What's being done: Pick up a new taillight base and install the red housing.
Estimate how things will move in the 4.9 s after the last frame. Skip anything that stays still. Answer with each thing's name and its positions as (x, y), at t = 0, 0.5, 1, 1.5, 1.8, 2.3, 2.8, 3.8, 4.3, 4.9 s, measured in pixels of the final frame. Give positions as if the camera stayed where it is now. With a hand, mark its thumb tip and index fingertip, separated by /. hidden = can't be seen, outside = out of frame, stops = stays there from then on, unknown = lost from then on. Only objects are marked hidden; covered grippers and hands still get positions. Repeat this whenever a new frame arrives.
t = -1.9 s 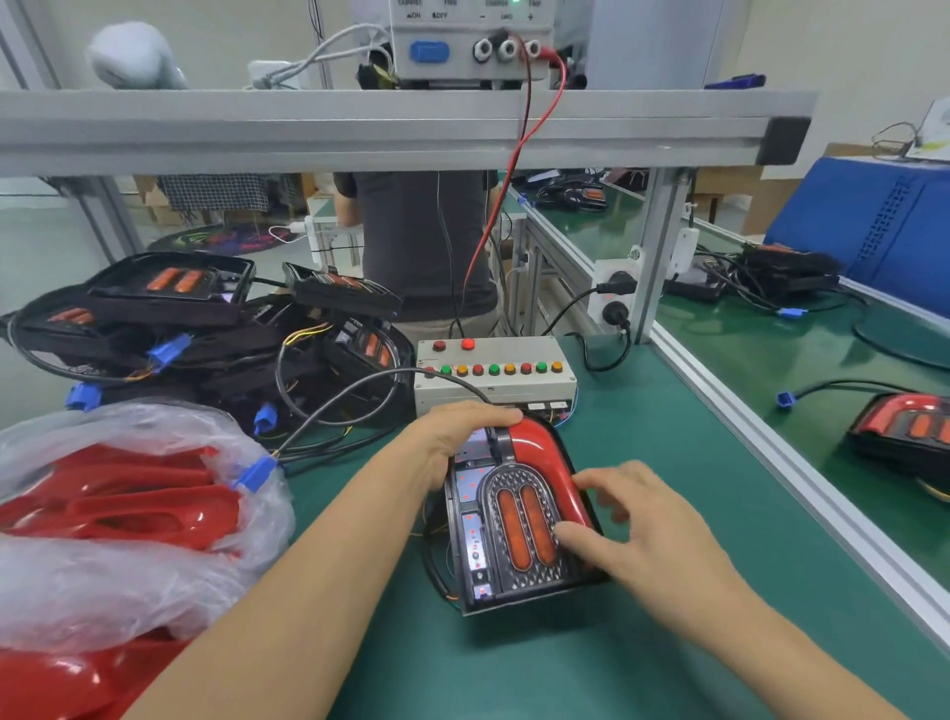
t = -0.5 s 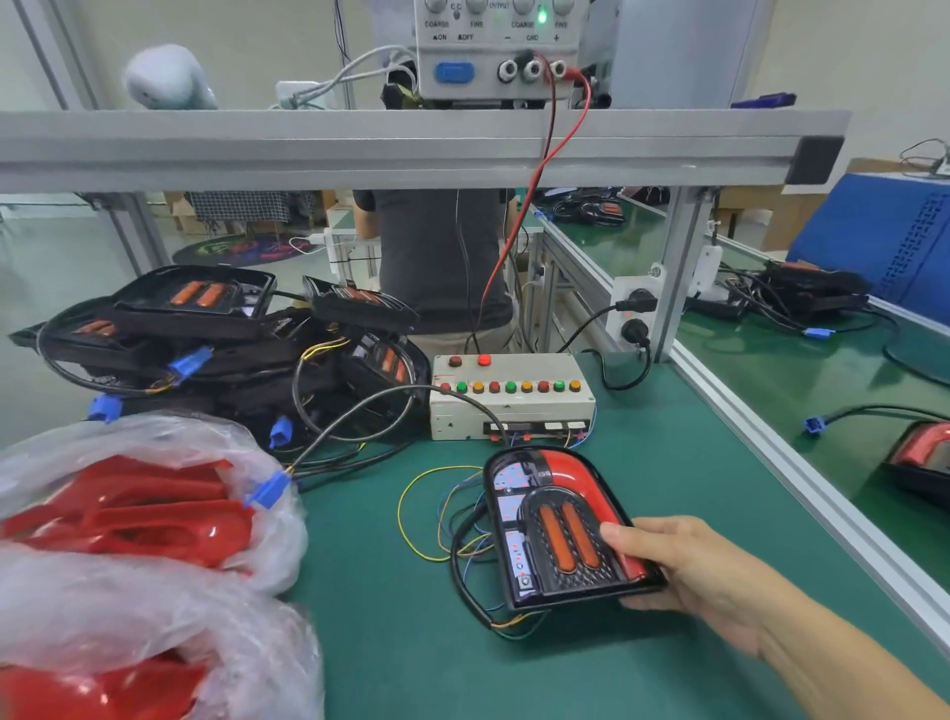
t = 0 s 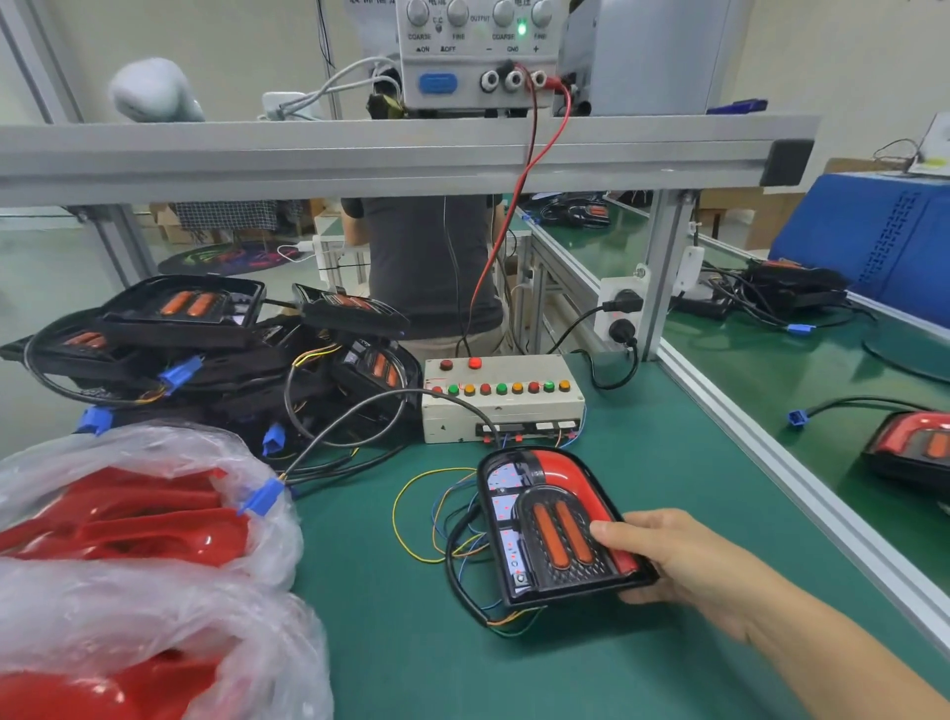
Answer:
black taillight base with cable: (558, 524) (567, 524) (567, 524) (560, 517) (571, 480) (572, 476) (580, 477) (576, 475) (589, 472) (600, 462)
red curved housing piece: hidden (447, 427) (583, 411) (571, 420) (545, 467) (523, 474) (533, 485) (525, 485) (536, 482) (547, 470)
right hand: (585, 527)/(576, 548) (569, 449)/(560, 448) (579, 471)/(570, 434) (568, 484)/(572, 447) (542, 529)/(544, 478) (524, 539)/(532, 479) (521, 579)/(544, 511) (546, 571)/(535, 538) (553, 563)/(546, 531) (570, 574)/(566, 511)

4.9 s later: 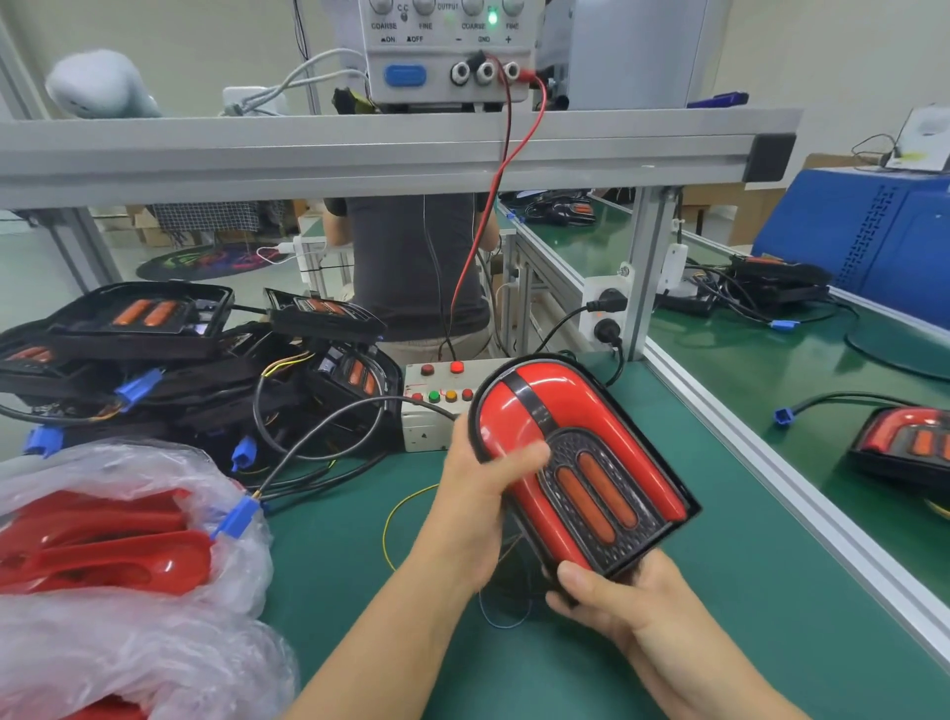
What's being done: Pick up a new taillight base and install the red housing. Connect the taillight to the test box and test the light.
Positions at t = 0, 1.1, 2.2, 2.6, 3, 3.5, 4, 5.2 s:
black taillight base with cable: (582, 475) (579, 494) hidden hidden (663, 470) (709, 463) stops
red curved housing piece: (528, 482) (518, 494) hidden hidden (615, 466) hidden hidden hidden
white test connector with colored wires: hidden hidden (553, 502) (553, 502) (553, 502) (553, 502) (553, 502) (514, 452)
left hand: (554, 456)/(523, 405) (513, 402)/(518, 405) (404, 431)/(379, 403) (293, 442)/(310, 430) (483, 419)/(483, 383) (562, 484)/(567, 437) (519, 481)/(509, 453) (502, 460)/(510, 472)
right hand: (554, 593)/(550, 524) (547, 625)/(544, 551) unknown

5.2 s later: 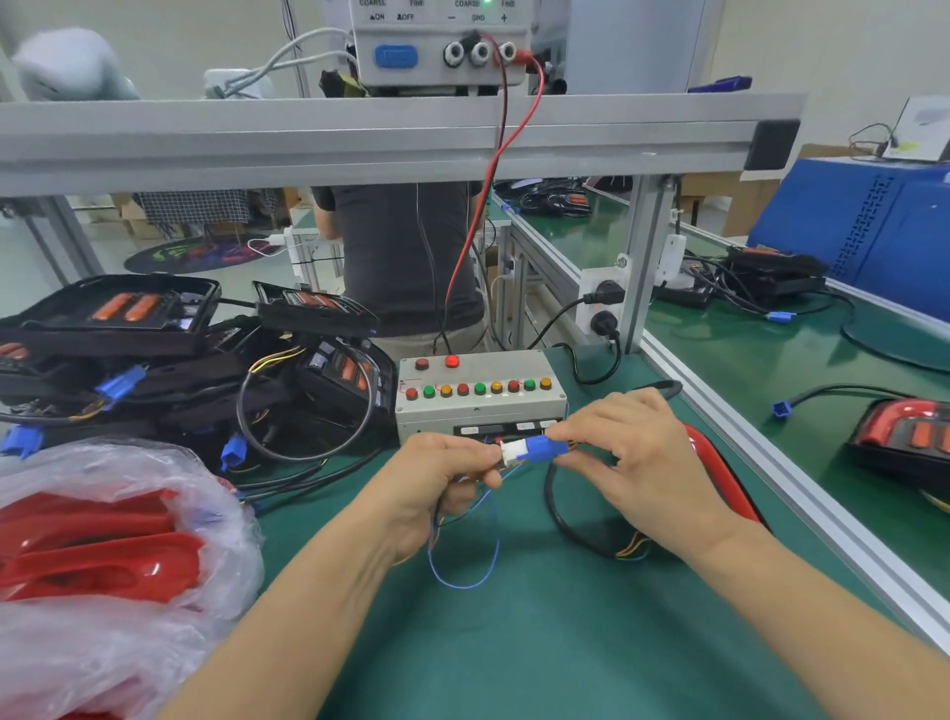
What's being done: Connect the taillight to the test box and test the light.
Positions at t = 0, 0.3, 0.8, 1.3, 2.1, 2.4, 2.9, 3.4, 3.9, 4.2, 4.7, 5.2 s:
black taillight base with cable: (718, 478) (718, 478) (718, 478) (718, 478) (779, 439) (681, 432) (668, 444) (677, 445) (675, 447) (674, 445) (680, 445) (681, 442)
red curved housing piece: hidden hidden hidden (641, 453) (733, 414) (625, 431) (612, 441) stops
white test connector with colored wires: (512, 451) (512, 459) (507, 455) (495, 491) (514, 514) (544, 509) (532, 522) stops
left hand: (498, 457)/(507, 469) (496, 460)/(503, 472) (502, 459)/(513, 463) (490, 491)/(494, 490) (505, 498)/(533, 483) (544, 501)/(549, 484) (416, 423)/(409, 390) (417, 421)/(413, 399) (426, 418)/(414, 391) (537, 447)/(533, 366) (547, 438)/(519, 366) (539, 446)/(528, 375)
right hand: (555, 456)/(551, 437) (548, 469)/(546, 450) (538, 469)/(537, 447) (675, 392)/(683, 370) (798, 452)/(793, 432) (707, 419)/(677, 421) (723, 425)/(671, 440) (733, 436)/(681, 440) (728, 434)/(677, 443) (724, 431)/(673, 446) (726, 435)/(675, 448) (723, 433)/(676, 438)

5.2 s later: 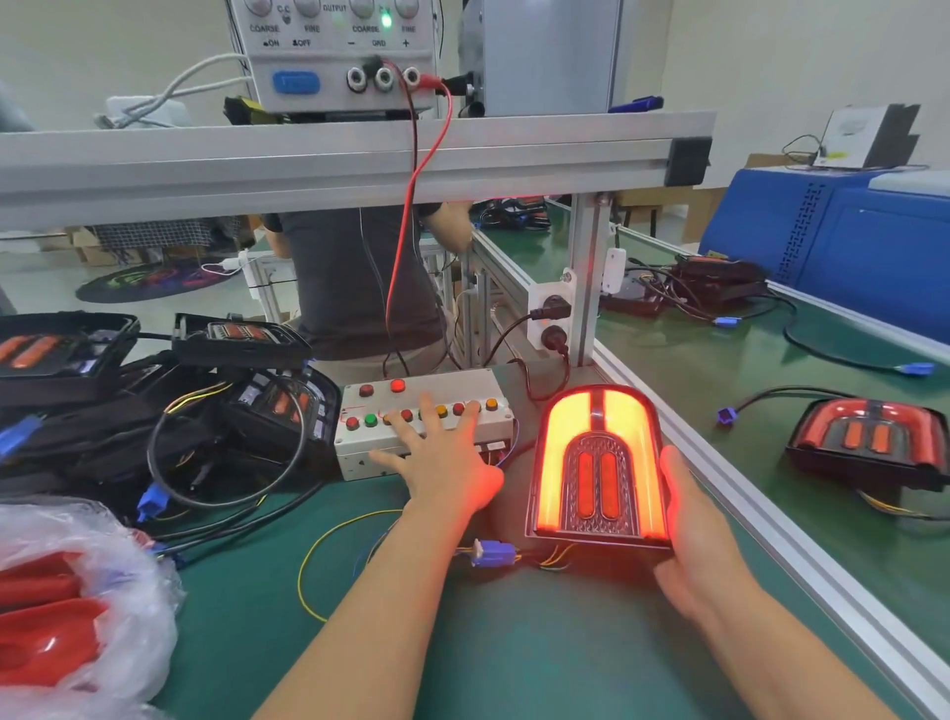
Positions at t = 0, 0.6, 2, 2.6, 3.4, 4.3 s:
black taillight base with cable: (598, 469) (597, 460) (608, 476) (611, 478) (622, 488) (641, 501)
red curved housing piece: (554, 460) (551, 450) (560, 468) (565, 469) (586, 477) (585, 452)
white test connector with colored wires: (475, 552) (475, 552) (475, 552) (475, 552) (483, 551) (473, 516)
left hand: (487, 469)/(474, 396) (485, 467)/(474, 396) (477, 444)/(481, 396) (467, 453)/(478, 394) (485, 552)/(508, 526) (470, 528)/(489, 514)
right hand: (661, 447)/(617, 455) (669, 437)/(621, 446) (669, 447)/(627, 456) (665, 452)/(629, 463) (649, 467)/(662, 477) (488, 541)/(503, 531)

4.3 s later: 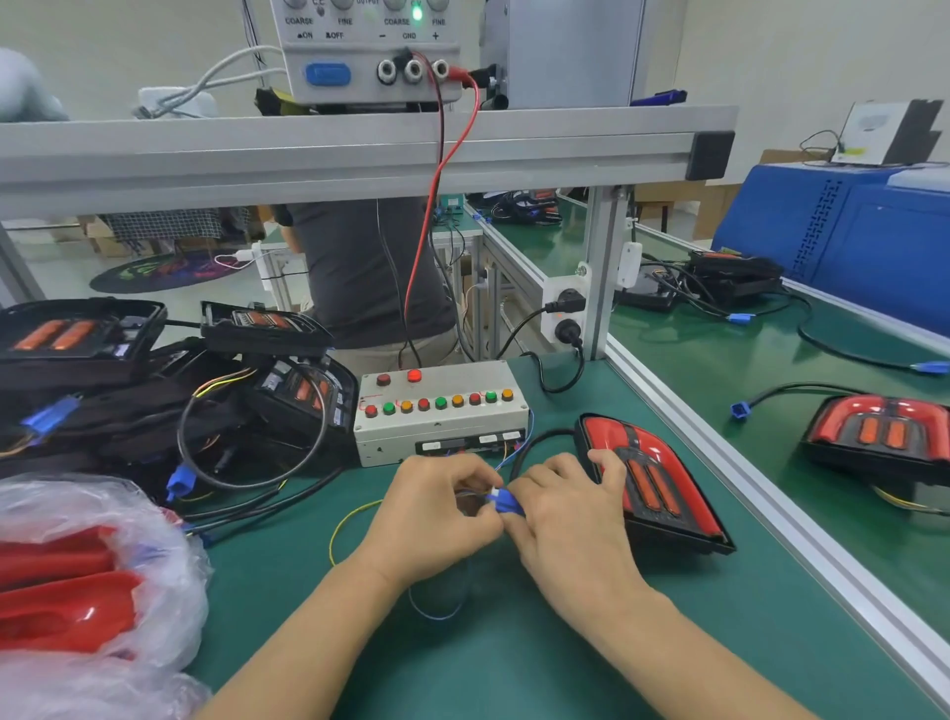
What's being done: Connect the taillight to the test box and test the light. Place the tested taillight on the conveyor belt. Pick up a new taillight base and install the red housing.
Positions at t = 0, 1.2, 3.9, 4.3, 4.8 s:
white test connector with colored wires: (490, 500) (458, 543) stops
black taillight base with cable: (264, 328) (264, 328) (264, 328) (275, 326) (261, 308)
left hand: (488, 511)/(506, 498) (649, 457)/(601, 439) unknown
right hand: (504, 525)/(519, 515) (624, 446)/(686, 467) unknown

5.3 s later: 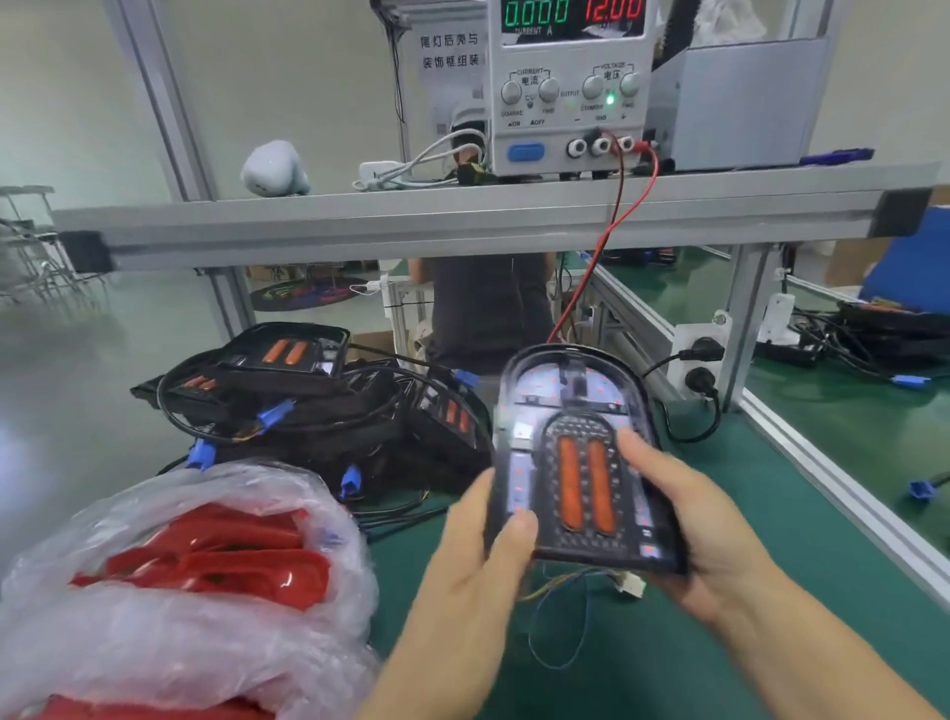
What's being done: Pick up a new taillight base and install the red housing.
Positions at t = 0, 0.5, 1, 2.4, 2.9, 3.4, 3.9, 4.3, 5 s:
black taillight base with cable: (582, 463) (729, 600) (698, 603) (660, 590) (663, 590) (675, 590) (665, 591) (652, 597) (649, 599)
red curved housing piece: (237, 574) (237, 574) (237, 574) (298, 574) (408, 460) (667, 488) (699, 550) (686, 552) (690, 563)
left hand: (533, 501)/(527, 463) (575, 638)/(577, 581) (497, 652)/(510, 626) (310, 608)/(329, 584) (410, 414)/(423, 409) (639, 451)/(646, 431) (590, 513)/(585, 510) (632, 483)/(632, 500) (647, 484)/(630, 488)
right hand: (606, 445)/(571, 454) (739, 579)/(702, 598) (709, 580)/(685, 588) (669, 555)/(662, 569) (675, 548)/(687, 518) (673, 525)/(653, 525) (714, 569)/(710, 574) (690, 571)/(694, 573) (683, 595)/(662, 587)

